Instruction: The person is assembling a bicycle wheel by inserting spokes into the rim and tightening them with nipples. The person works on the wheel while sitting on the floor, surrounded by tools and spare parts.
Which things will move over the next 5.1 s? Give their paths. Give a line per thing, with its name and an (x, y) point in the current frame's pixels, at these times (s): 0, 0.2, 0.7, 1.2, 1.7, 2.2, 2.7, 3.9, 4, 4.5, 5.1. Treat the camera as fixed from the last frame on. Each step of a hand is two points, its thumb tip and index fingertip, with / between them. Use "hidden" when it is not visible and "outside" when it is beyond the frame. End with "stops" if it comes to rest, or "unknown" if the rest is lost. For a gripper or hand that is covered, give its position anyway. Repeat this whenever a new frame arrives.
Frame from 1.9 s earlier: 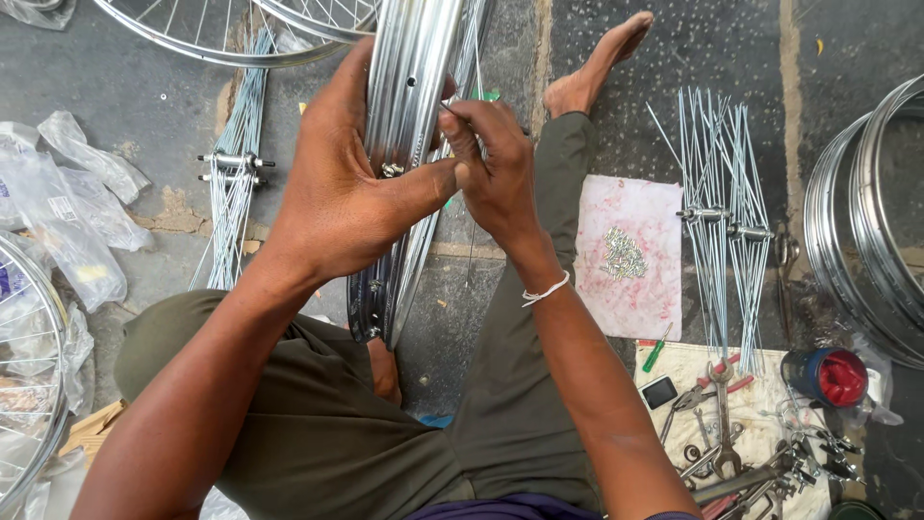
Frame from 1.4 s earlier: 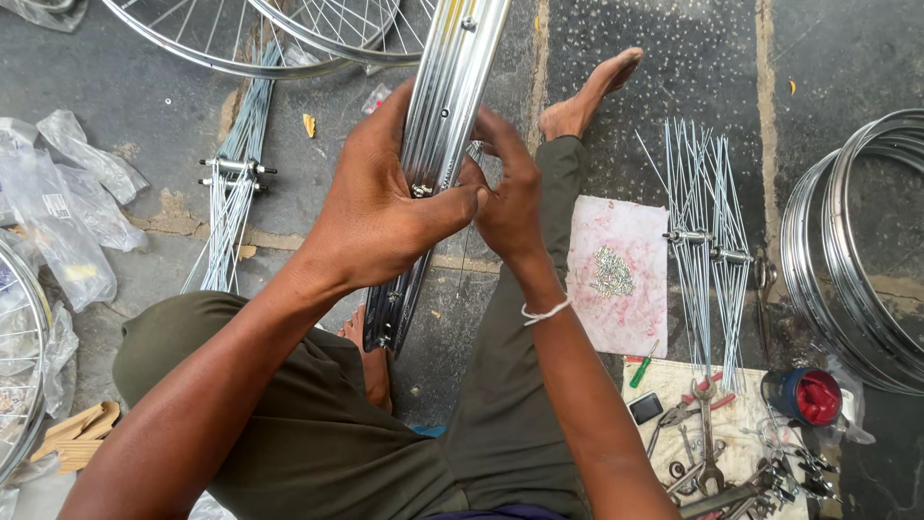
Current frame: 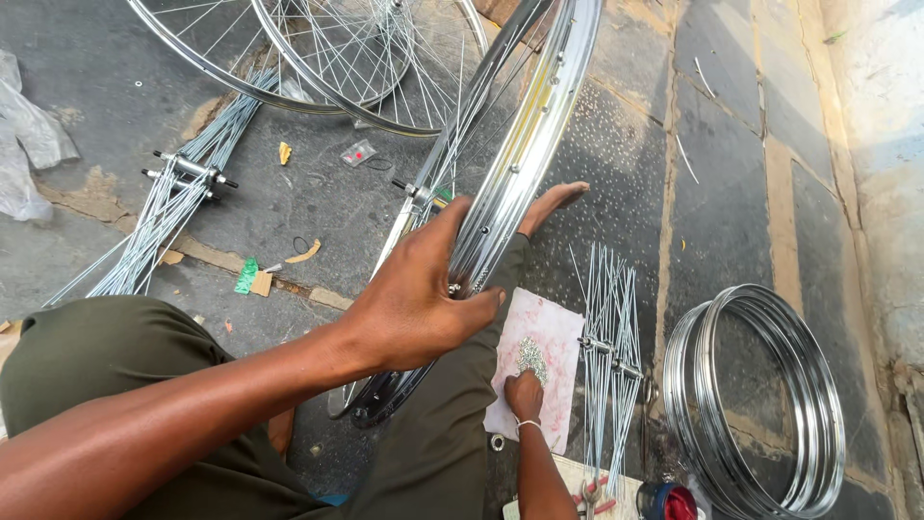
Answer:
partly laced chrome bicycle wheel: (469, 195) (480, 208) (466, 220) (467, 224) (476, 241) (472, 248) (479, 241) (457, 247) (455, 247) (520, 237) (486, 251)
small silver spoke nipple: hidden hidden hidden hidden hidden hidden hidden hidden hidden (578, 291) (532, 292)
left hand: (497, 298)/(493, 214) (506, 300)/(502, 228) (515, 302)/(517, 213) (513, 232)/(490, 230) (441, 212)/(438, 169) (423, 208)/(422, 169) (432, 205)/(428, 162) unknown
right hand: (510, 371)/(520, 374) (551, 293)/(548, 301) (511, 228)/(502, 190) (537, 223)/(528, 207) (445, 235)/(416, 192) (433, 236)/(406, 209) (432, 219)/(388, 220) (523, 394)/(529, 386) (524, 388)/(530, 385) (585, 300)/(584, 295) (539, 293)/(543, 274)

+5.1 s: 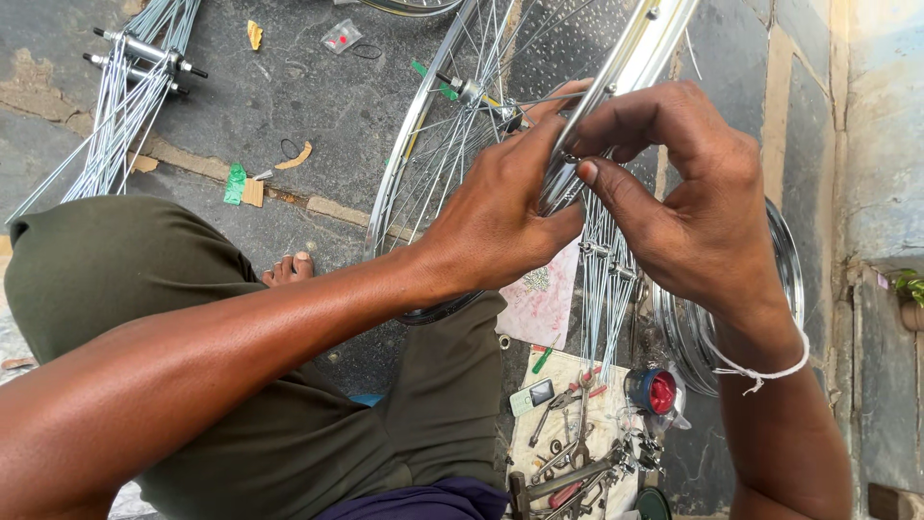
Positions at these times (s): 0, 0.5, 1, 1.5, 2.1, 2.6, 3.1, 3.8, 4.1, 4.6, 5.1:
partly laced chrome bicycle wheel: (513, 116) (519, 105) (504, 105) (506, 124) (501, 124) (497, 121) (487, 102) (446, 75) (422, 61) (489, 113) (500, 128)
left hand: (579, 210)/(589, 131) (565, 139)/(561, 118) (426, 191)/(416, 139) (395, 192)/(382, 149) (378, 179)/(366, 135) (383, 182)/(371, 139) (376, 188)/(372, 229) (514, 158)/(478, 62) (510, 157)/(477, 69) (518, 200)/(509, 127) (511, 173)/(496, 129)
right hand: (580, 161)/(590, 134) (620, 128)/(609, 117) (423, 207)/(413, 157) (416, 210)/(404, 172) (393, 207)/(395, 175) (388, 210)/(389, 176) (412, 163)/(397, 138) (439, 118)/(444, 116) (433, 117)/(433, 132) (481, 161)/(478, 124) (534, 308)/(540, 301)

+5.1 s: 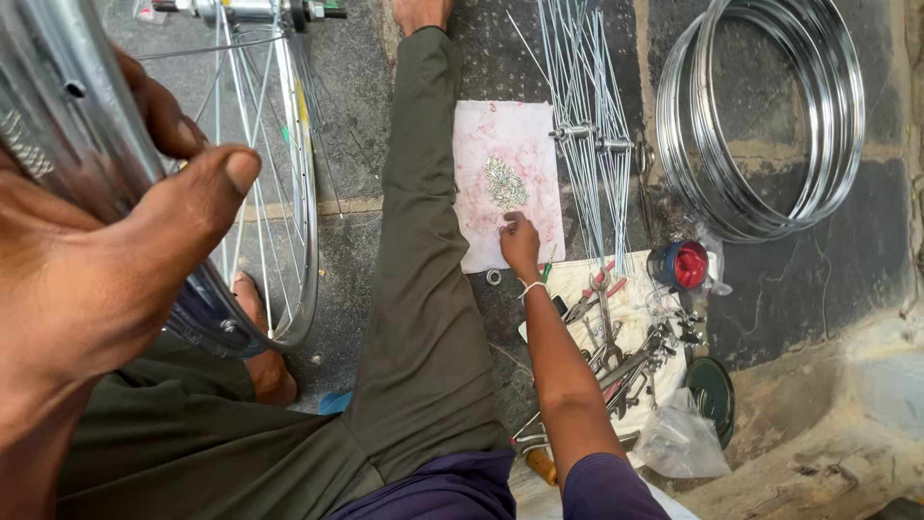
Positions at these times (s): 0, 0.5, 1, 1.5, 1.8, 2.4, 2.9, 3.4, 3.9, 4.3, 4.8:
partly laced chrome bicycle wheel: (166, 116) (183, 57) (142, 77) (150, 74) (92, 82) (54, 74) (98, 75) (151, 52) (150, 38) (164, 36) outside
small silver spoke nipple: hidden hidden (125, 112) (150, 75) hidden hidden hidden hidden hidden hidden hidden
left hand: (233, 171)/(167, 118) (292, 159)/(180, 15) (289, 151)/(215, 28) (303, 136)/(224, 29) (267, 128)/outside outside outside outside outside outside (255, 130)/(183, 10)
right hand: (503, 225)/(508, 215) (482, 120)/(478, 118) (133, 89)/(50, 45) (173, 64)/(140, 40) (126, 76)/outside (125, 112)/(28, 16) outside outside outside (15, 118)/outside (271, 26)/(255, 9)

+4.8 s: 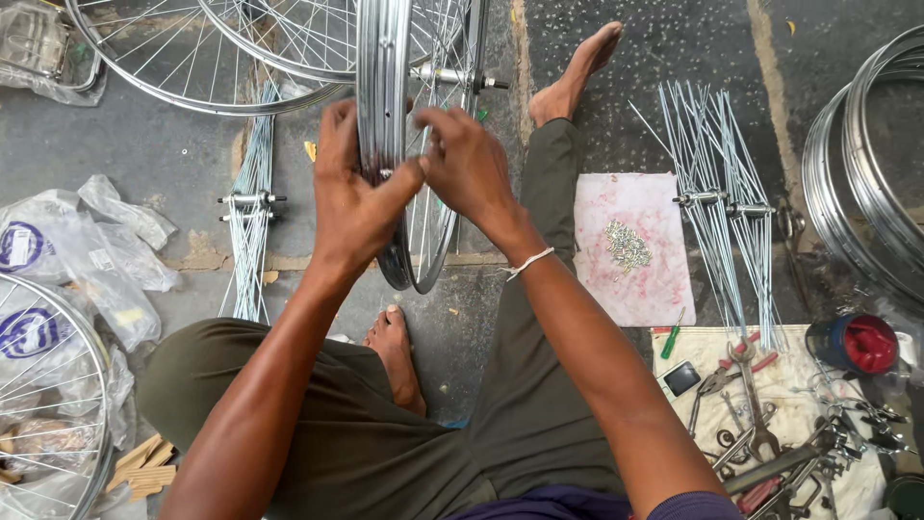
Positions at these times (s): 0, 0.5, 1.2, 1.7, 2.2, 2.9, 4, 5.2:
partly laced chrome bicycle wheel: (416, 94) (415, 151) (381, 94) (404, 93) (388, 118) (385, 119) (366, 132) (382, 125)
small silver spoke nipple: hidden hidden hidden (556, 108) (400, 143) (400, 143) hidden hidden
left hand: (420, 156)/(394, 98) (431, 159)/(414, 103) (410, 183)/(396, 113) (448, 187)/(434, 125) (457, 199)/(432, 105) (457, 202)/(431, 101) (285, 123)/(291, 98) (248, 141)/(249, 110)
right hand: (433, 115)/(425, 106) (475, 133)/(482, 90) (595, 274)/(601, 272) (574, 116)/(566, 104) (414, 139)/(387, 112) (411, 140)/(392, 121) (335, 146)/(307, 129) (291, 148)/(264, 141)

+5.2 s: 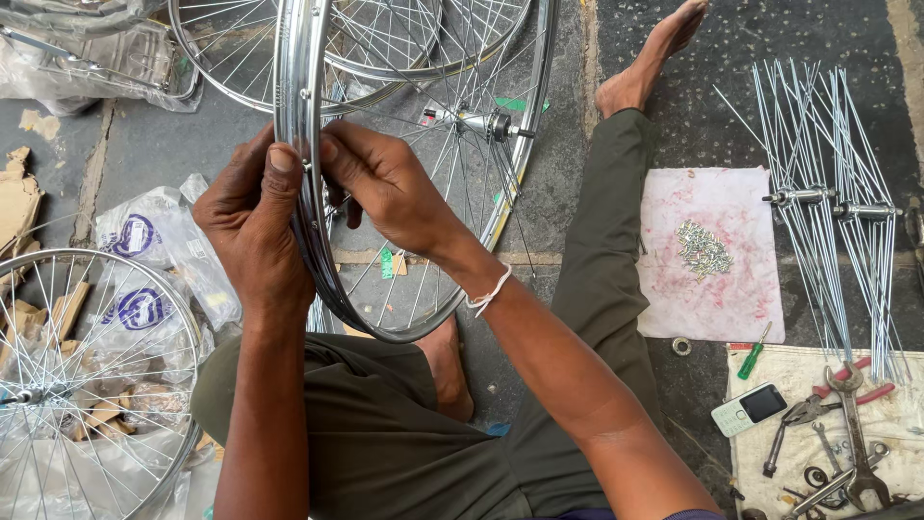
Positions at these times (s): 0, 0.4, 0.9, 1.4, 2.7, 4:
left hand: (281, 158)/(289, 123) (284, 158)/(291, 126) (290, 160)/(294, 124) (306, 117)/(297, 72) (422, 174)/(376, 122) (447, 201)/(403, 160)
right hand: (326, 160)/(304, 152) (336, 183)/(318, 151) (337, 158)/(309, 160) (340, 108)/(318, 107) (468, 187)/(458, 158) (510, 152)/(513, 157)

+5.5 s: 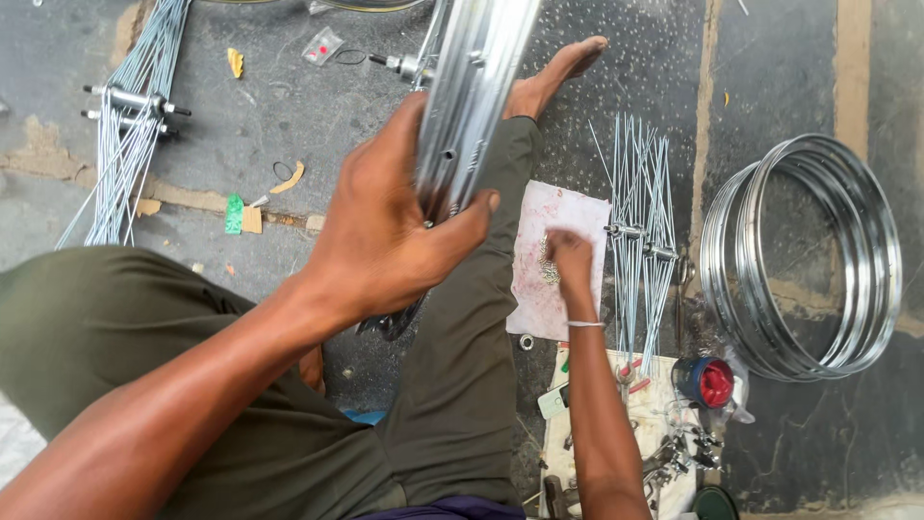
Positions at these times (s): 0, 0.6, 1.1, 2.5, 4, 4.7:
partly laced chrome bicycle wheel: (455, 108) (443, 109) (433, 108) (462, 104) (434, 87) (399, 137)
left hand: (486, 195)/(463, 108) (508, 204)/(503, 121) (504, 150)/(494, 87) (357, 124)/(348, 82) (474, 124)/(414, 78) (393, 205)/(377, 183)
right hand: (552, 234)/(548, 230) (471, 153)/(443, 93) (535, 105)/(545, 70) (385, 130)/(327, 125) (442, 123)/(448, 103) (579, 278)/(584, 276)

